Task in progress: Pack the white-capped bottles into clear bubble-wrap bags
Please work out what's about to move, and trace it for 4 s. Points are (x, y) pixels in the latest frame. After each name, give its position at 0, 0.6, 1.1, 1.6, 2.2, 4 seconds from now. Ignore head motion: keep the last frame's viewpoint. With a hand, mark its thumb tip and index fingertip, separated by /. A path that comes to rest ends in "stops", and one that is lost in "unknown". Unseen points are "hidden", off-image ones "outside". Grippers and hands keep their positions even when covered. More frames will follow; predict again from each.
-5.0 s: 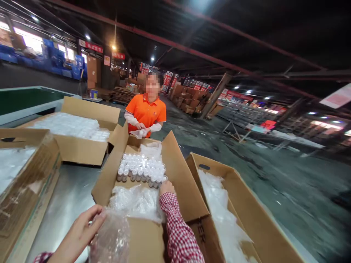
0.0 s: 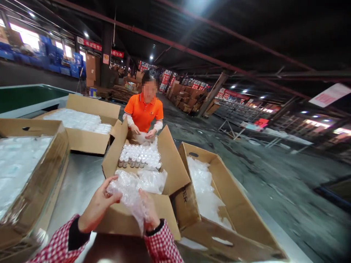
clear bubble-wrap bag: (131, 196) (119, 223) (116, 222) (112, 221) (129, 202) (124, 210)
left hand: (122, 191)/(120, 178) (120, 204)/(114, 184) (103, 209)/(98, 202) (121, 191)/(118, 195) (121, 187)/(118, 179) (122, 185)/(120, 193)
right hand: (140, 188)/(132, 195) (123, 208)/(121, 209) unknown

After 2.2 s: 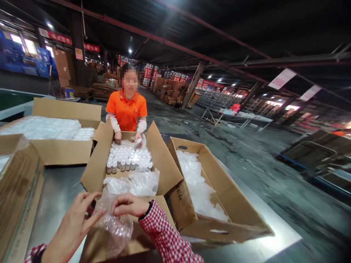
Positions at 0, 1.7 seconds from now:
clear bubble-wrap bag: (116, 223) (110, 237)
left hand: (105, 207)/(102, 195) (105, 206)/(103, 216)
right hand: (114, 213)/(112, 213) (103, 234)/(93, 227)

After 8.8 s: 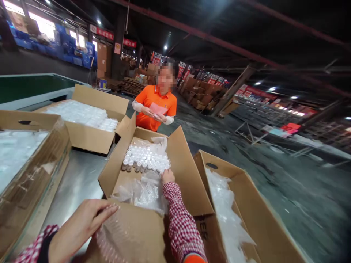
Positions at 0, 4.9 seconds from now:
left hand: (116, 210)/(102, 222) (118, 250)/(116, 212)

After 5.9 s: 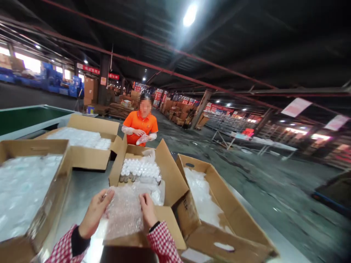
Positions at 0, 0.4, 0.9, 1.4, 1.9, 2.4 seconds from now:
clear bubble-wrap bag: (124, 212) (108, 218) (123, 213) (121, 202) (127, 191) (117, 213)
left hand: (115, 194)/(114, 200) (112, 205)/(107, 198) (116, 203)/(115, 207) (121, 191)/(116, 200) (123, 184)/(121, 195) (119, 193)/(116, 205)
right hand: (139, 195)/(141, 202) (121, 206)/(122, 210) (152, 178)/(152, 176) (155, 178)/(157, 178) (148, 176)/(152, 166) (116, 211)/(109, 206)

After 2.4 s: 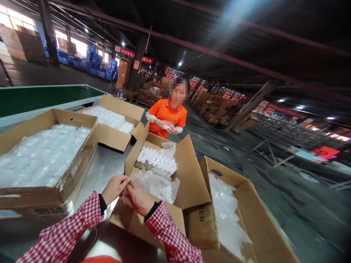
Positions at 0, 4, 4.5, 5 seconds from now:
clear bubble-wrap bag: hidden hidden (144, 167) (144, 194)
left hand: (131, 178)/(127, 188) (141, 182)/(142, 178) (142, 170)/(136, 171) (137, 209)/(137, 202)

